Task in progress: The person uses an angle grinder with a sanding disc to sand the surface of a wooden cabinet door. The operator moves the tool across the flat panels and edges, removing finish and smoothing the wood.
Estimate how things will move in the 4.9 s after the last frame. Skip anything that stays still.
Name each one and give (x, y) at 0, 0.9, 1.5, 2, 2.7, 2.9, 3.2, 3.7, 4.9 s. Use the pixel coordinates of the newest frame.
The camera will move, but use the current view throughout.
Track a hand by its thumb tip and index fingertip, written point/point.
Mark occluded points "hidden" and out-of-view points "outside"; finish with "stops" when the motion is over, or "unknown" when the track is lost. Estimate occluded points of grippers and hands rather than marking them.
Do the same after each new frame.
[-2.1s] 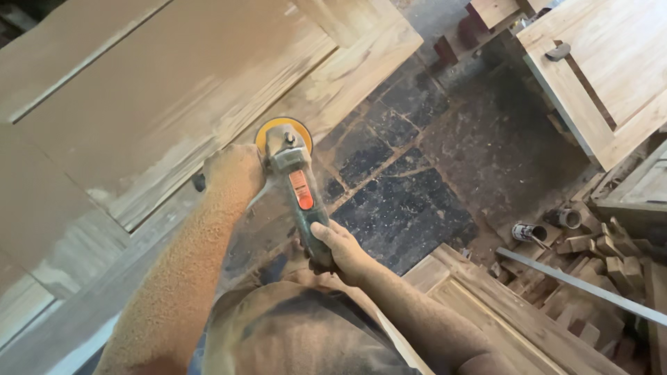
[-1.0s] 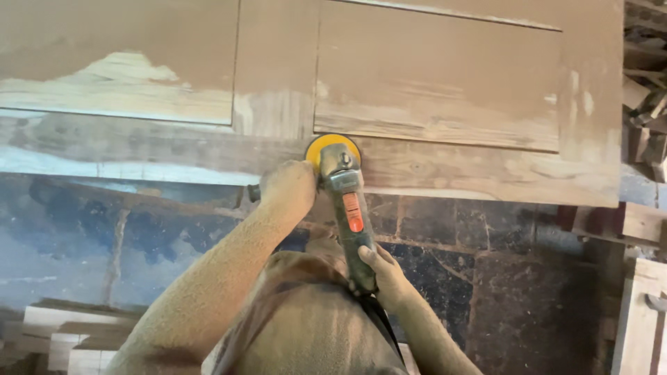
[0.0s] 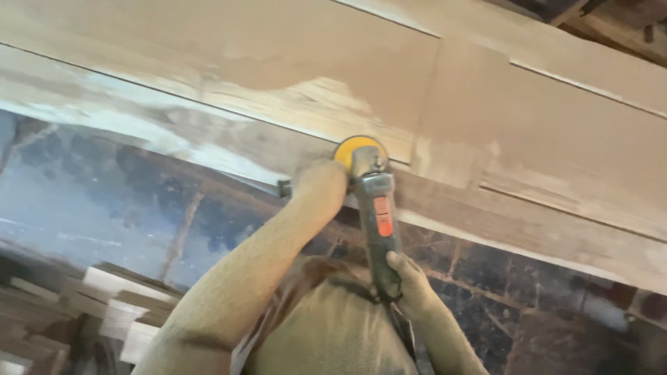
angle grinder with yellow sanding disc: (377, 211) (233, 168) (182, 151) (265, 180) (305, 194) (324, 201) (337, 205) (374, 217) (431, 241)
left hand: (338, 182)/(336, 183) (182, 140)/(184, 143) (139, 143)/(136, 145) (220, 162)/(220, 163) (256, 180)/(255, 178) (275, 185)/(273, 183) (298, 193)/(290, 190) (325, 204)/(323, 201) (383, 219)/(380, 216)
right hand: (394, 252)/(375, 254) (239, 209)/(241, 207) (197, 193)/(209, 193) (275, 222)/(283, 221) (319, 234)/(320, 236) (339, 241)/(336, 243) (359, 247)/(352, 247) (395, 257)/(381, 251) (452, 288)/(432, 283)

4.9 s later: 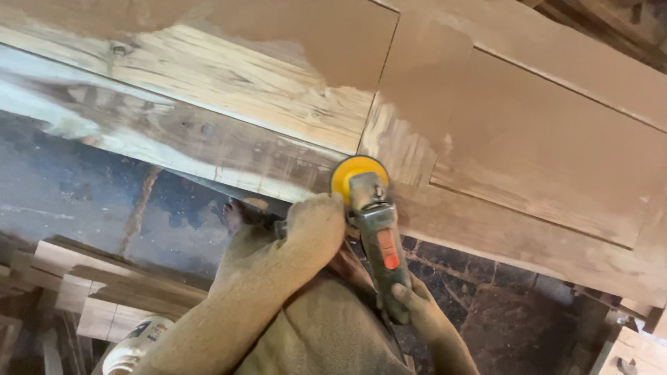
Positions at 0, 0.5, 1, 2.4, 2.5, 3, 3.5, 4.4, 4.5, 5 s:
angle grinder with yellow sanding disc: (380, 235) (247, 174) (42, 115) outside outside (90, 155) (179, 185) (285, 220) (292, 222) (338, 230)
left hand: (332, 213)/(330, 209) (188, 170)/(189, 167) outside outside outside (41, 144)/(35, 140) (132, 168)/(127, 165) (235, 200)/(234, 193) (244, 201)/(243, 195) (296, 203)/(296, 197)
right hand: (396, 284)/(380, 275) (283, 212)/(276, 211) (76, 154)/(89, 161) outside/(4, 155) outside/(30, 161) (95, 208)/(115, 208) (192, 236)/(205, 224) (296, 267)/(295, 257) (304, 270)/(301, 259) (346, 279)/(336, 266)

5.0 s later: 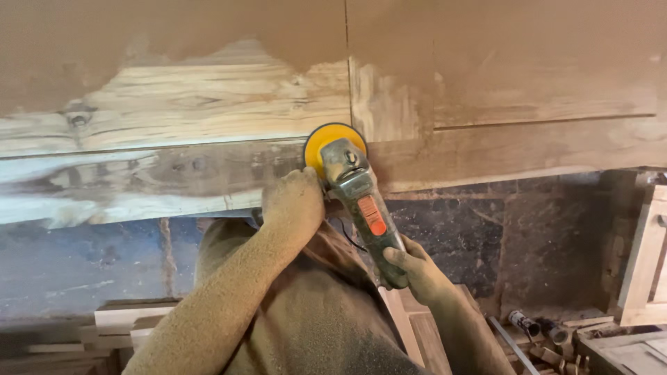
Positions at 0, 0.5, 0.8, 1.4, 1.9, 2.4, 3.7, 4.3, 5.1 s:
angle grinder with yellow sanding disc: (364, 203) (400, 210) (426, 215) (465, 179) (398, 221) (430, 211) (244, 229) outside outside
left hand: (312, 192)/(309, 186) (352, 189)/(349, 184) (384, 189)/(380, 185) (440, 135)/(436, 131) (389, 186)/(374, 178) (412, 164)/(403, 161) (181, 207)/(177, 206) outside outside
right hand: (389, 248)/(375, 237) (420, 256)/(401, 246) (437, 263)/(416, 257) (469, 223)/(444, 199) (403, 241)/(394, 212) (433, 226)/(420, 208) (237, 258)/(225, 230) outside outside

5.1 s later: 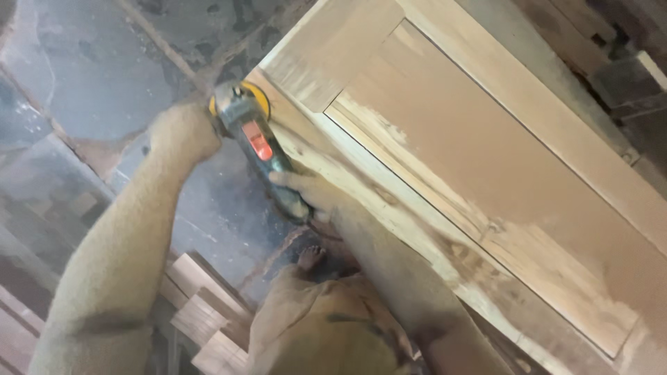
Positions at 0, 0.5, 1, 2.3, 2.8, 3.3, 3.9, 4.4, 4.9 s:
angle grinder with yellow sanding disc: (260, 146) (330, 198) (391, 248) (446, 307) (480, 334) (321, 194) (313, 151) (371, 220) (410, 250)
left hand: (210, 130)/(205, 127) (276, 184)/(274, 183) (346, 229)/(341, 225) (407, 276)/(406, 270) (449, 304)/(448, 294) (277, 182)/(269, 181) (277, 134)/(265, 131) (343, 201)/(333, 182) (380, 232)/(373, 216)
right hand: (270, 176)/(263, 167) (349, 245)/(335, 218) (403, 299)/(390, 273) (452, 364)/(433, 333) outside/(458, 351) (347, 237)/(332, 220) (328, 199)/(323, 182) (372, 269)/(370, 243) (418, 303)/(406, 276)

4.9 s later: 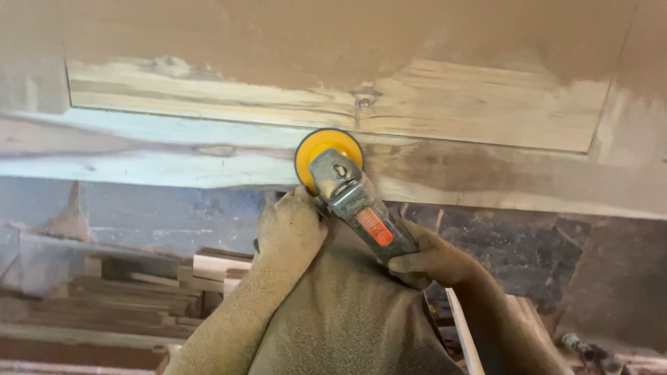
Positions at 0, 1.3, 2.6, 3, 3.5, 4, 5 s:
angle grinder with yellow sanding disc: (362, 211) (458, 225) (469, 217) (491, 216) (513, 220) (554, 223) (612, 243)
left hand: (320, 215)/(305, 203) (403, 204)/(400, 198) (420, 212)/(410, 202) (444, 214)/(434, 205) (466, 214)/(454, 209) (506, 212)/(497, 203) (568, 224)/(562, 211)
right hand: (391, 266)/(376, 233) (467, 282)/(445, 254) (502, 271)/(475, 238) (525, 267)/(498, 240) (548, 273)/(517, 240) (580, 277)/(548, 247) (627, 295)/(588, 267)

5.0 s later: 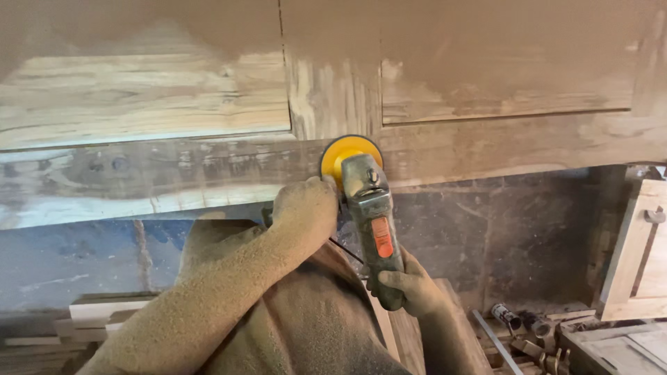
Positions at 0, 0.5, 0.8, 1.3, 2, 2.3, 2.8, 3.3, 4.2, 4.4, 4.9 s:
angle grinder with yellow sanding disc: (375, 222) (390, 214) (329, 216) (282, 167) (260, 112) (267, 130) (319, 223) (313, 148) (335, 195) (332, 204) (302, 219)
left hand: (326, 208)/(322, 195) (354, 176)/(351, 176) (281, 197)/(278, 185) (223, 136)/(222, 131) (203, 73)/(202, 63) (207, 94)/(206, 85) (272, 188)/(269, 182) (266, 114)/(266, 111) (285, 166)/(281, 161) (288, 181)/(277, 180) (261, 200)/(250, 201)
right hand: (385, 275)/(373, 250) (384, 268)/(376, 242) (338, 275)/(331, 235) (283, 228)/(283, 198) (259, 161)/(260, 151) (267, 184)/(266, 167) (323, 279)/(318, 252) (314, 200)/(312, 173) (334, 231)/(327, 200) (337, 238)/(327, 203) (304, 251)/(294, 215)

